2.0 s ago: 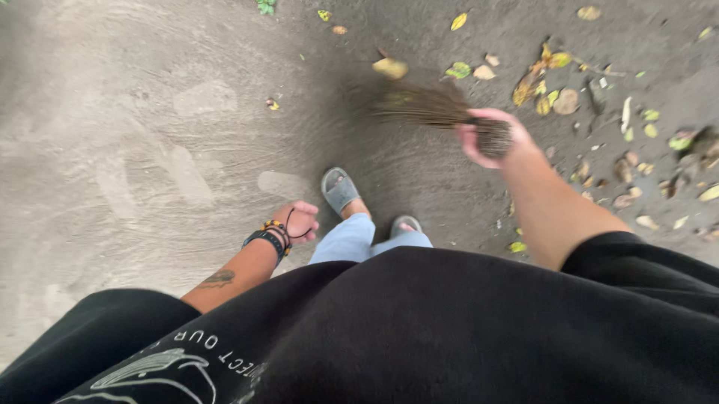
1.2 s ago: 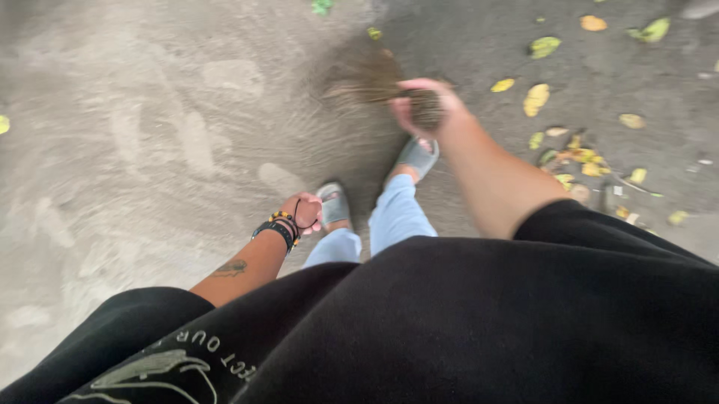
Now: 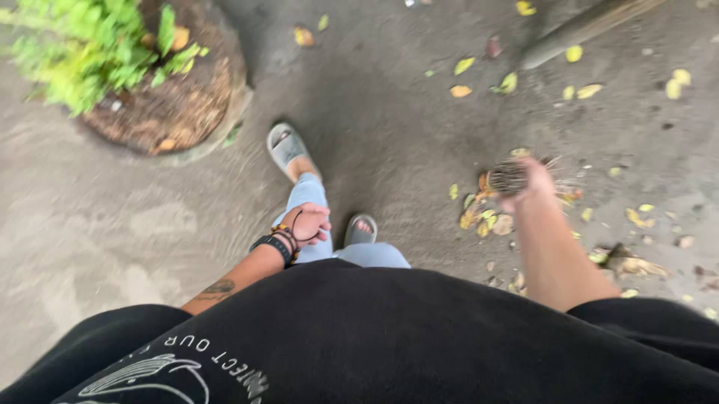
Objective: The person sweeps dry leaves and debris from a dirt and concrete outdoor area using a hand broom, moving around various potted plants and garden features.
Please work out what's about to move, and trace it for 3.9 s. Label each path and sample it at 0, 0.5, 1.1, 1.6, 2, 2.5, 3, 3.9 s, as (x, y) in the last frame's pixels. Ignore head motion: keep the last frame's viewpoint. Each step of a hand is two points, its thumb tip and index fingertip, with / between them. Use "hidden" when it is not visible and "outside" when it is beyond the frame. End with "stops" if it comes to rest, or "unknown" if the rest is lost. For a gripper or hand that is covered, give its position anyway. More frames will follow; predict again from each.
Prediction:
stick hand broom: (519, 177) outside outside outside outside outside outside outside
left hand: (320, 215)/(327, 213) (266, 113)/(274, 116) outside/(269, 12) outside outside outside outside outside
right hand: (513, 155)/(510, 159) outside outside outside outside outside outside outside

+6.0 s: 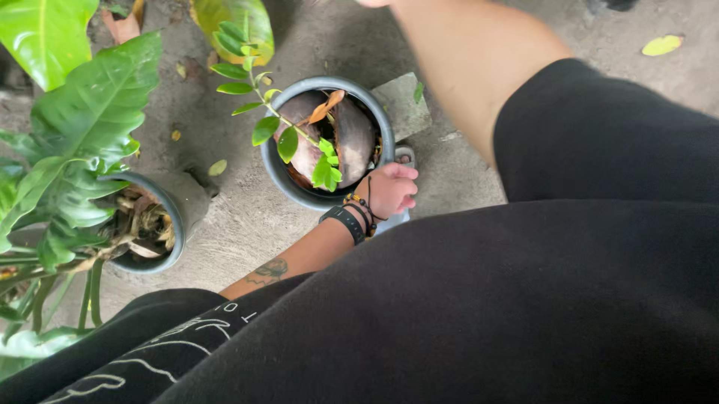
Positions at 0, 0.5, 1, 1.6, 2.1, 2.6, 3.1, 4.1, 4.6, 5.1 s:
stick hand broom: hidden (535, 137) (618, 109) (558, 160) (531, 249) outside (613, 347) (677, 321) (713, 298) (633, 348)
left hand: (413, 189)/(416, 179) (437, 216)/(442, 208) (438, 243)/(445, 238) (447, 248)/(452, 242) (449, 280)/(449, 276) (471, 335)/(469, 326) (513, 348)/(508, 341) (581, 235)/(567, 238) (558, 232)/(548, 235) (530, 282)/(520, 283)

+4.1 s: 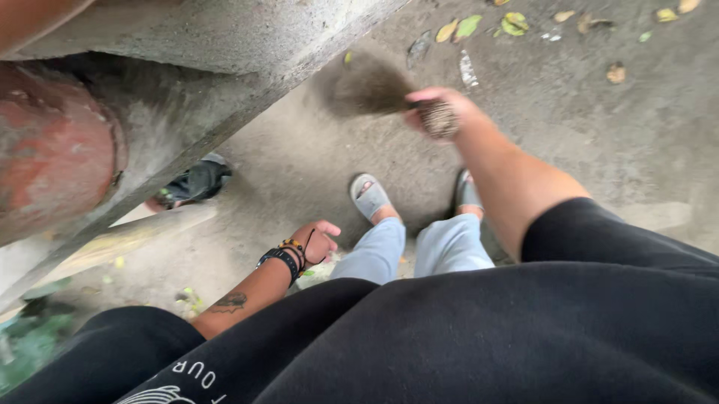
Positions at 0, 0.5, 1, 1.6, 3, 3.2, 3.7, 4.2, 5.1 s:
stick hand broom: (395, 99) (341, 133) (452, 96) (358, 79) (646, 53) (645, 22) outside outside outside
left hand: (321, 245)/(336, 233) (337, 235)/(349, 226) (393, 232)/(406, 224) (393, 227)/(393, 217) (530, 139)/(522, 132) (547, 107)/(537, 111) (586, 65)/(579, 75) (591, 60)/(589, 73) outside
right hand: (415, 97)/(416, 112) (344, 147)/(339, 139) (440, 89)/(437, 85) (353, 83)/(352, 88) (652, 76)/(623, 63) (652, 26)/(636, 36) outside outside outside

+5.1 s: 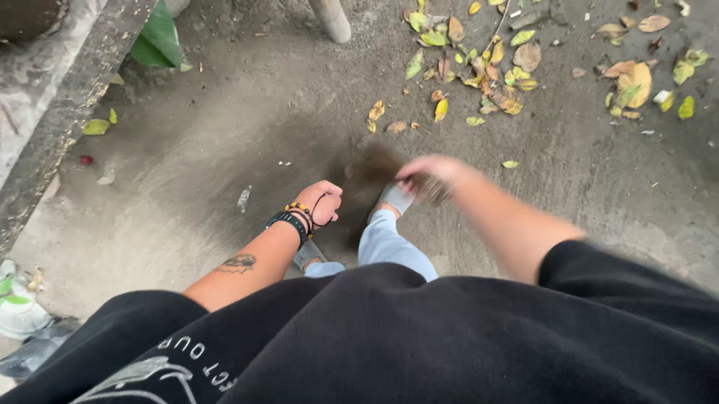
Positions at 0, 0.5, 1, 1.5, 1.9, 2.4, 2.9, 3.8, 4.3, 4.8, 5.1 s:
stick hand broom: (399, 174) (417, 151) (575, 58) (479, 301) (548, 19) (532, 156) outside outside outside outside outside
left hand: (335, 200)/(338, 197) (348, 204)/(350, 202) (373, 157)/(373, 157) (410, 120)/(423, 108) outside/(425, 6) (444, 55)/(441, 59) outside/(464, 6) (629, 82)/(617, 90) (652, 33)/(638, 39) (647, 55)/(650, 53) outside
right hand: (399, 173)/(401, 183) (424, 169)/(424, 165) (561, 104)/(585, 79) (471, 280)/(461, 289) outside/(535, 4) (539, 134)/(534, 138) (625, 0)/outside outside outside/(708, 26) outside outside

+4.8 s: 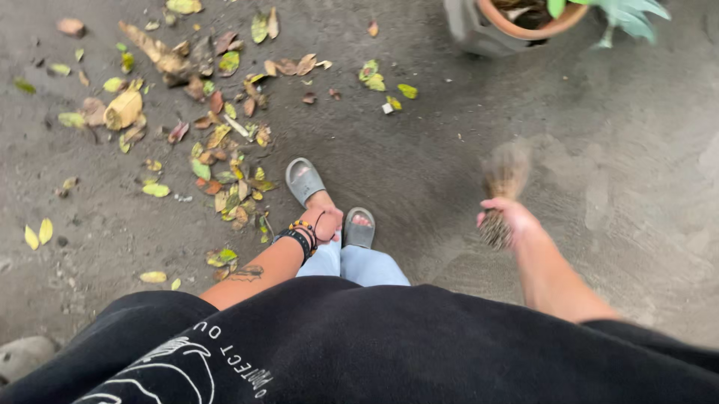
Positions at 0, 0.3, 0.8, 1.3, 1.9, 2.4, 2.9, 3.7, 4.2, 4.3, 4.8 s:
stick hand broom: (501, 202) (348, 112) (472, 119) (264, 5) (364, 259) (320, 250) (201, 170) (134, 176) (190, 329) (198, 332) (43, 282)
left hand: (341, 235)/(341, 228) (301, 184)/(305, 188) (302, 171)/(306, 172) (354, 167)/(357, 162) (392, 286)/(393, 280) (412, 287)/(417, 281) (340, 256)/(343, 252) (265, 279)/(266, 278) (253, 313)/(259, 311) (250, 327)/(254, 324) (240, 326)/(242, 319)
right hand: (483, 200)/(480, 203) (328, 126)/(331, 130) (459, 99)/(463, 101) (261, 16)/(271, 21) (361, 258)/(374, 250) (339, 251)/(326, 243) (194, 159)/(210, 156) (125, 168)/(142, 166) (193, 329)/(206, 319) (197, 327)/(214, 318) (70, 295)/(61, 281)

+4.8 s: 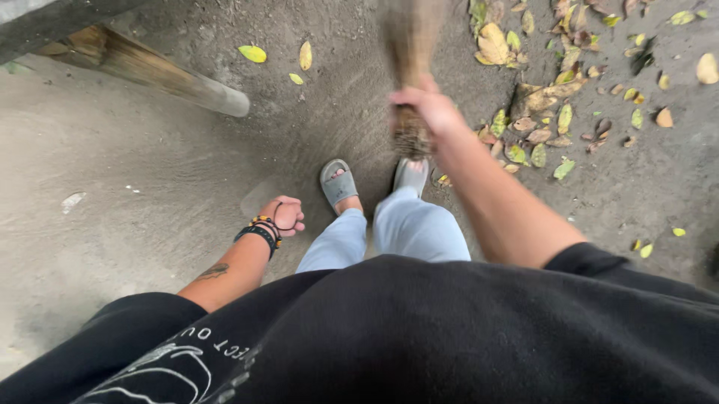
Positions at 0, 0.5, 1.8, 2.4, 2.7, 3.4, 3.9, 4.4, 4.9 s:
stick hand broom: (410, 73) (461, 47) hidden (567, 15) (678, 56) (567, 134) (566, 259) (694, 172) (590, 319)
left hand: (298, 207)/(301, 203) (328, 170)/(331, 168) (358, 159)/(359, 158) (441, 94)/(432, 104) (429, 113)/(421, 115) (450, 70)/(439, 74) (494, 113)/(489, 115) (555, 144)/(540, 144) (578, 179)/(571, 181)
right hand: (394, 100)/(402, 83) (463, 61)/(460, 68) unknown

